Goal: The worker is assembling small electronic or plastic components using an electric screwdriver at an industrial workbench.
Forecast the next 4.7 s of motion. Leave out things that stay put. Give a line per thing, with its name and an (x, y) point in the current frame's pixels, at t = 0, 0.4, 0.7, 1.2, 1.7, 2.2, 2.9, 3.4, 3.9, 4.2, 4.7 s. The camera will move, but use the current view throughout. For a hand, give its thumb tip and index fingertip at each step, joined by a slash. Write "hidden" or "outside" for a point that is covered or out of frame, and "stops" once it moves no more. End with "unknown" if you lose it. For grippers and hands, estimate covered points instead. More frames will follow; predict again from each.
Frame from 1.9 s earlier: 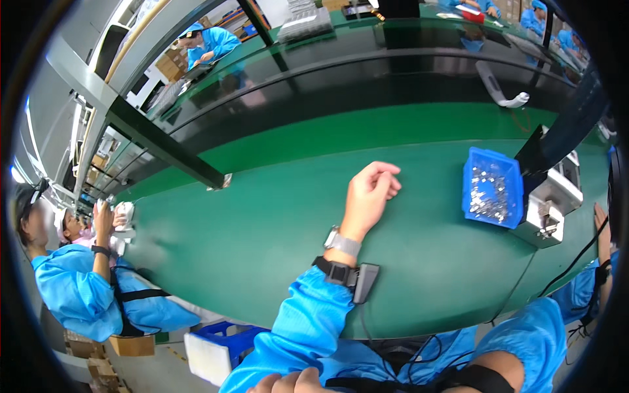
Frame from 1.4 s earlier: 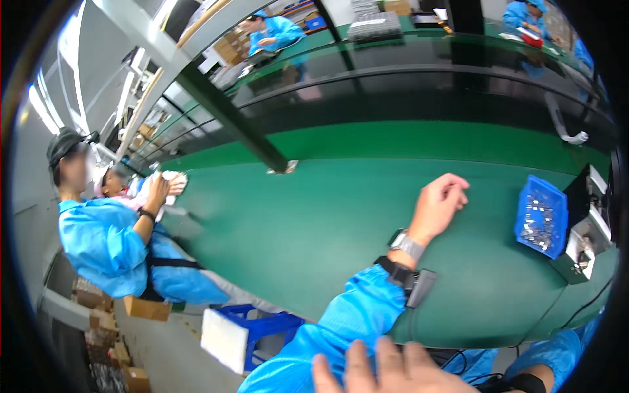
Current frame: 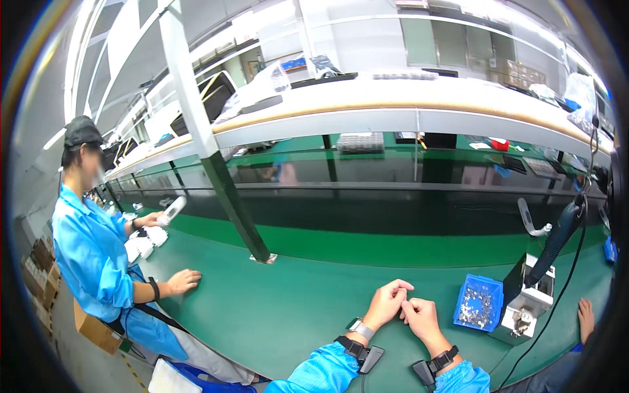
right hand: (404, 302)/(403, 315) (400, 303)/(399, 307) (402, 304)/(401, 306) (407, 308)/(406, 307) (463, 309)/(466, 297) (484, 309)/(480, 304) (480, 296)/(478, 295) (476, 300)/(476, 298) (473, 305)/(474, 300) (470, 303)/(470, 299) (483, 296)/(479, 296)

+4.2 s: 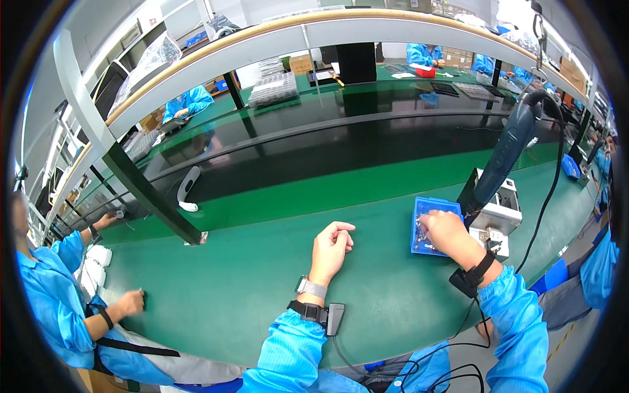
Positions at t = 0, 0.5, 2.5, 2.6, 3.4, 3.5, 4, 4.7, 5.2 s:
white curved plastic housing with wires: (185, 195) (185, 195) (185, 195) (185, 195) (326, 179) (358, 199) (433, 236) (422, 233) (432, 234)
small metal clip: hidden hidden (347, 274) (345, 273) (355, 275) (370, 277) (420, 271) stops
left hand: (346, 232)/(353, 230) (346, 233)/(353, 230) (287, 204)/(292, 199) (276, 201)/(280, 195) (323, 204)/(323, 193) (350, 218)/(350, 210) (402, 263)/(412, 239) (402, 268)/(412, 241) (409, 270)/(421, 249)
right hand: (427, 231)/(426, 227) (440, 222)/(435, 222) (350, 269)/(348, 269) (348, 271)/(347, 270) (356, 273)/(360, 270) (371, 276)/(377, 271) (424, 274)/(430, 267) (423, 278)/(424, 268) (426, 280)/(428, 267)

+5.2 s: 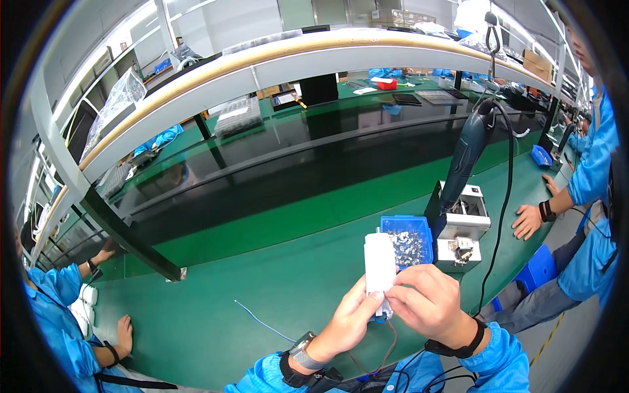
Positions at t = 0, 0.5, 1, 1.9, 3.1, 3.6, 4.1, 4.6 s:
dark teal electric screwdriver: (469, 152) (469, 152) (467, 176) (500, 225) (452, 219) (447, 229) (505, 219) (500, 229)
small metal clip: (383, 294) (381, 296) (376, 293) (370, 288) hidden hidden hidden hidden
left hand: (377, 291)/(388, 269) (375, 290)/(390, 277) (374, 290)/(391, 280) (362, 282)/(380, 272) (376, 282)/(390, 283) (374, 281)/(390, 278) (374, 290)/(389, 280) (378, 290)/(384, 272)
right hand: (394, 299)/(393, 288) (397, 304)/(396, 292) (461, 147)/(448, 123) (490, 213)/(494, 204) (526, 202)/(403, 200) (517, 225)/(392, 222) (568, 217)/(487, 188) (527, 239)/(491, 209)

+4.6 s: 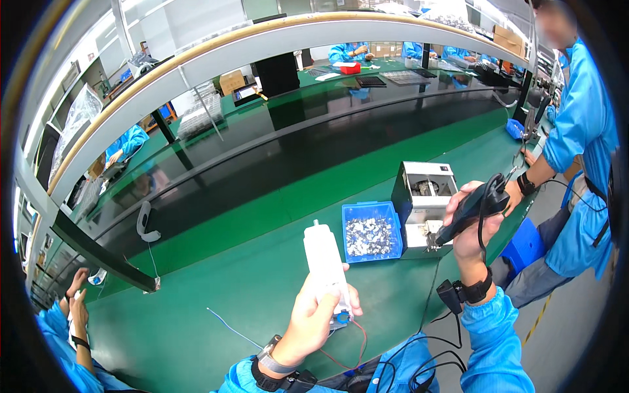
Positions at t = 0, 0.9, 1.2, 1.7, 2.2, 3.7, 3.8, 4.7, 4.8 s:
white curved plastic housing with wires: (325, 267) (329, 267) (343, 269) (344, 266) (344, 267) (301, 165) stops
dark teal electric screwdriver: (475, 209) (468, 203) (485, 205) (444, 245) (427, 249) (414, 121) stops
left hand: (337, 287)/(344, 265) (338, 285)/(347, 263) (357, 292)/(360, 267) (362, 296)/(362, 269) (362, 296)/(360, 268) (285, 217)/(277, 204) (286, 228)/(281, 214) (304, 250)/(312, 244) (305, 250)/(313, 244)
right hand: (506, 220)/(462, 188) (502, 203)/(458, 181) (545, 195)/(479, 165) (564, 248)/(439, 192) (551, 246)/(411, 198) (373, 264)/(371, 260) (371, 259)/(369, 256) (373, 240)/(376, 237) (374, 237)/(377, 236)

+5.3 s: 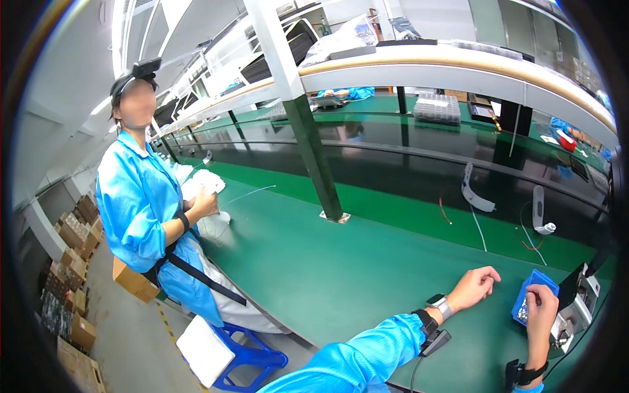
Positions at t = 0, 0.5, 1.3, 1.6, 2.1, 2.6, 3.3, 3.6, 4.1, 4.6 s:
left hand: (491, 279)/(497, 281) (481, 263)/(485, 263) (486, 275)/(488, 270) (487, 281)/(490, 274) (487, 279)/(488, 274) (485, 276)/(486, 272) (483, 277)/(485, 270) (481, 276)/(484, 270) (480, 276)/(484, 271) (481, 271)/(484, 272)
right hand: (529, 297)/(529, 293) (483, 281)/(484, 279) (487, 281)/(492, 274) (490, 283)/(493, 275) (488, 281)/(492, 273) (486, 283)/(492, 272) (488, 280)/(489, 280) unknown

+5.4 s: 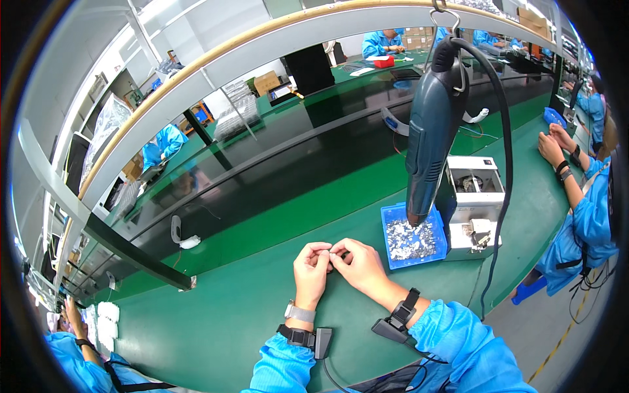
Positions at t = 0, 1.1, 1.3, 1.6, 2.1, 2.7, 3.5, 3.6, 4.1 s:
white curved plastic housing with wires: (181, 238) (181, 238) (181, 238) (181, 238) (181, 238) (181, 238) (216, 213) (172, 214) hidden
small metal clip: (329, 253) (330, 253) (326, 256) (341, 250) (338, 248) (334, 256) (332, 256) (330, 254) (356, 257)
left hand: (327, 251)/(329, 247) (325, 251)/(327, 248) (324, 252)/(326, 248) (335, 248)/(339, 242) (333, 246)/(336, 241) (284, 239)/(285, 232) (261, 223)/(255, 221) (265, 220)/(260, 218) (332, 255)/(348, 257)
right hand: (333, 256)/(336, 252) (333, 257)/(335, 253) (331, 258)/(330, 251) (343, 254)/(340, 249) (342, 252)/(341, 245) (340, 255)/(337, 253) (338, 253)/(335, 252) (336, 253)/(333, 251) (362, 258)/(365, 254)

